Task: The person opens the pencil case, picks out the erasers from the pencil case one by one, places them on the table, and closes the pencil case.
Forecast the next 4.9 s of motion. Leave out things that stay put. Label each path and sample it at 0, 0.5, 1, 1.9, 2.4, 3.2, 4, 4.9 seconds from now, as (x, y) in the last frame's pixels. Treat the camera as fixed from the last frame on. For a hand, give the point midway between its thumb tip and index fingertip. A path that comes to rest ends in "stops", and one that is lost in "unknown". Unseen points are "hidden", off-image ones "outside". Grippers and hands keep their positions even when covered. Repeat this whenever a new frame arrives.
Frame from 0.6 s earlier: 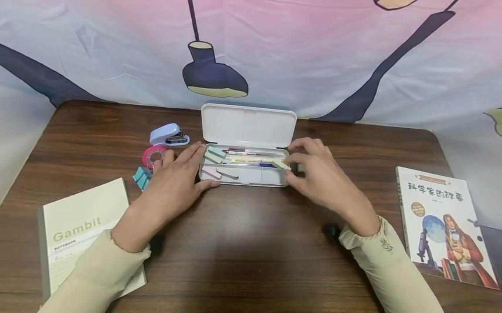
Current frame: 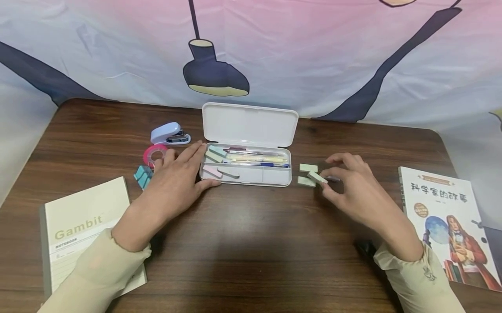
light green eraser: (317, 178) (328, 183) (330, 185) (327, 189) stops
right hand: (316, 182) (328, 187) (329, 189) (327, 194) (310, 188) (248, 175) (226, 175) (226, 176)

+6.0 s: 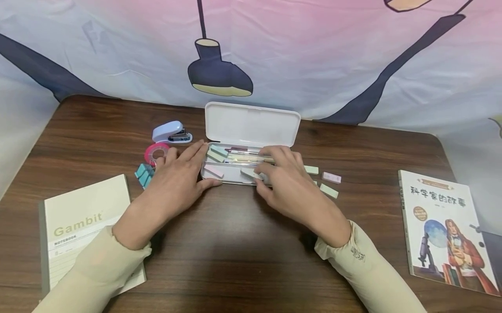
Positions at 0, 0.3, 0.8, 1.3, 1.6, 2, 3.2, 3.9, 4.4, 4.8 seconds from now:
pale grey-white eraser: (251, 175) (266, 177) (290, 185) (301, 191) (305, 191) (306, 191) (305, 197) (309, 196) stops
right hand: (251, 178) (266, 182) (289, 187) (300, 193) (304, 195) (306, 195) (305, 200) (293, 197) (262, 185) (241, 178)

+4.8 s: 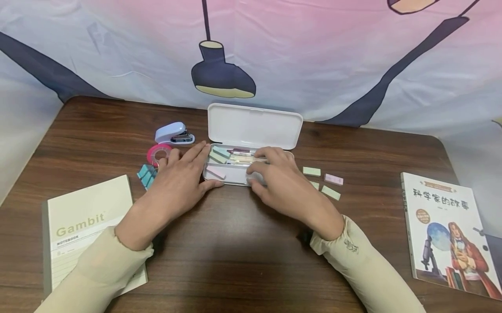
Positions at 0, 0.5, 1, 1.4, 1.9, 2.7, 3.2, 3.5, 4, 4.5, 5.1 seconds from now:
pink eraser: (217, 172) (217, 172) (217, 172) (215, 171) (219, 171) (235, 176) (248, 182) (260, 183) (291, 185) (314, 192) (329, 198)
right hand: (244, 179) (219, 174) (213, 174) (212, 175) (218, 176) (232, 180) (246, 185) (258, 186) (289, 188) (311, 194) (326, 202)

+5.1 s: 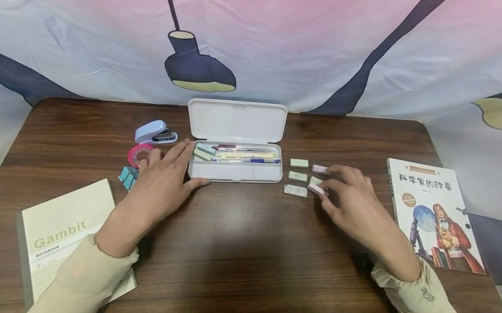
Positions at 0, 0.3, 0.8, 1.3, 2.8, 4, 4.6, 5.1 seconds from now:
pink eraser: (318, 190) (321, 192) (320, 194) (319, 197) hidden (321, 200) stops
right hand: (315, 194) (319, 195) (319, 197) (319, 202) (286, 182) (214, 150) (204, 149) (206, 151)

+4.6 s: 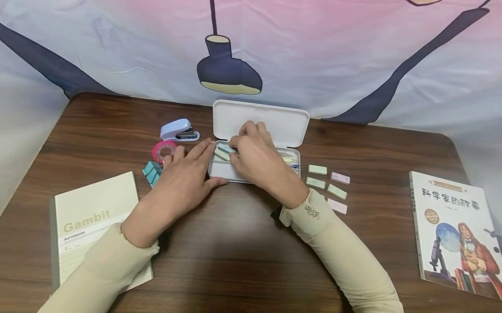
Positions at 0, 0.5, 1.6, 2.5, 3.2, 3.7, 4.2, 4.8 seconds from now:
light blue eraser: (225, 148) (225, 148) (235, 146) (271, 175) (303, 200) (310, 208) (311, 208) (309, 213)
right hand: (224, 150) (225, 151) (235, 151) (272, 178) (303, 204) (309, 213) (310, 214) (309, 219)

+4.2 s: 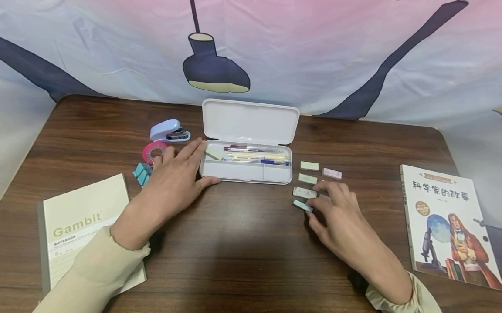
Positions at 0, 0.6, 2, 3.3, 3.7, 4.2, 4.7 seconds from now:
right hand: (302, 211) (301, 216) (280, 197) (223, 159) (217, 156) stops

